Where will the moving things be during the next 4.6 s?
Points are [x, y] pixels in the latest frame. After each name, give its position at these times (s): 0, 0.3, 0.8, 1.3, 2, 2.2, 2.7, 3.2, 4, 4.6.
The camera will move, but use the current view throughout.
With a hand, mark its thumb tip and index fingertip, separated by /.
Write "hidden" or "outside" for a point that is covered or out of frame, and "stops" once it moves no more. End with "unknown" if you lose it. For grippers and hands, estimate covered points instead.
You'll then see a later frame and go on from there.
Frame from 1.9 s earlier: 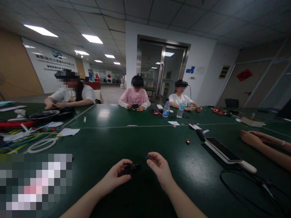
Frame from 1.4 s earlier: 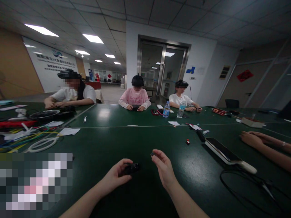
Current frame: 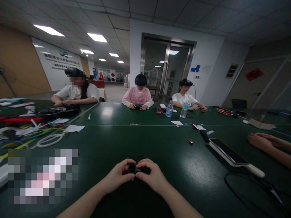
left hand: [135, 177]/[137, 165] [135, 177]/[137, 166] [135, 176]/[137, 166] [136, 177]/[137, 166] [133, 171]/[135, 163] [134, 175]/[136, 163] [134, 174]/[135, 164] [134, 175]/[136, 163] [133, 166]/[136, 163] [133, 170]/[134, 159]
right hand: [137, 176]/[137, 169] [138, 176]/[138, 170] [139, 177]/[137, 169] [139, 177]/[135, 170] [141, 173]/[135, 167] [141, 173]/[135, 167] [140, 173]/[136, 166] [140, 172]/[136, 167] [140, 170]/[138, 160] [142, 170]/[139, 160]

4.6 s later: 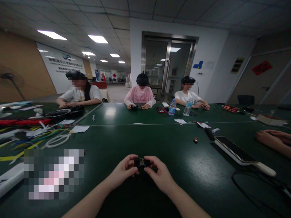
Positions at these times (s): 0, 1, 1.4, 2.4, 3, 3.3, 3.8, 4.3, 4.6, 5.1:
small dark cover piece: [142, 163] [141, 164] [141, 164] [141, 165] [141, 165] [142, 166] [142, 169] [143, 168] [151, 159] [157, 153]
left hand: [138, 169]/[139, 158] [138, 170]/[139, 162] [138, 172]/[139, 159] [138, 171]/[140, 160] [138, 172]/[140, 160] [139, 171]/[140, 163] [140, 176]/[141, 164] [140, 176]/[142, 164] [140, 175]/[141, 164] [138, 173]/[139, 162]
right hand: [146, 169]/[143, 159] [145, 170]/[143, 159] [145, 171]/[142, 160] [145, 170]/[142, 161] [145, 171]/[142, 162] [144, 174]/[141, 163] [143, 175]/[141, 168] [144, 174]/[141, 168] [150, 163]/[148, 157] [157, 155]/[157, 150]

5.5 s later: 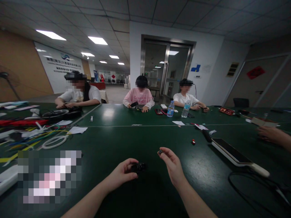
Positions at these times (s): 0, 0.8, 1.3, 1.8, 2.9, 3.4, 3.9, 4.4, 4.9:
small black device body: [138, 167] [139, 168] [138, 170] [139, 169] [141, 159] [141, 159] [141, 159] [141, 159] [140, 163]
small dark cover piece: [160, 153] [153, 158] [140, 170] [142, 169] hidden hidden hidden hidden [141, 163]
left hand: [137, 176]/[139, 164] [137, 177]/[139, 164] [138, 177]/[140, 164] [137, 174]/[138, 162] [139, 163]/[140, 155] [139, 162]/[140, 155] [139, 162]/[139, 155] [138, 163]/[139, 156] [136, 171]/[138, 158]
right hand: [161, 154]/[160, 149] [153, 161]/[152, 155] [141, 177]/[139, 170] [144, 177]/[139, 167] [144, 163]/[143, 153] [144, 163]/[144, 152] [144, 162]/[144, 152] [144, 163]/[144, 153] [146, 169]/[142, 160]

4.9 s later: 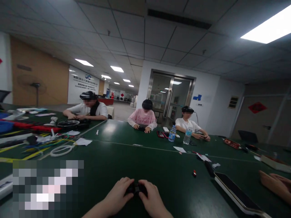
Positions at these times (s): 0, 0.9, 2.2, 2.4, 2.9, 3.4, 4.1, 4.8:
small dark cover piece: [137, 188] [136, 190] [153, 178] [151, 179] [149, 179] [144, 184] [136, 191] [136, 192]
right hand: [142, 197]/[138, 185] [141, 193]/[139, 188] [155, 178]/[153, 174] [152, 179]/[151, 175] [149, 181]/[149, 176] [137, 195]/[136, 188] [139, 199]/[136, 185] [139, 197]/[136, 187]

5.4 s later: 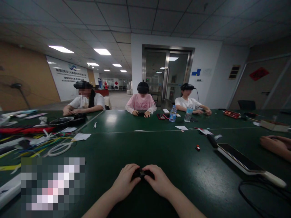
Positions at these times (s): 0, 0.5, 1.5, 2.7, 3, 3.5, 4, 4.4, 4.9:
small dark cover piece: [142, 173] [142, 173] [142, 173] [143, 173] [146, 168] [153, 161] [156, 157] [156, 158] [150, 162]
right hand: [146, 177]/[142, 171] [145, 179]/[141, 171] [146, 178]/[142, 172] [144, 176]/[143, 171] [147, 171]/[145, 168] [153, 164]/[153, 157] [157, 159]/[156, 154] [157, 160]/[156, 154] [151, 165]/[150, 159]

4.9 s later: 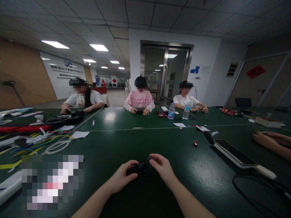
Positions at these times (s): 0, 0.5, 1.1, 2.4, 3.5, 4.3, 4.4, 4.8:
small dark cover piece: [149, 158] [141, 170] [141, 168] [141, 172] [141, 170] [141, 171] stops
right hand: [150, 161]/[149, 156] [142, 175]/[140, 169] [144, 176]/[141, 164] [144, 176]/[140, 170] [144, 175]/[140, 168] [142, 175]/[139, 169] [142, 175]/[140, 170] [142, 178]/[140, 171]

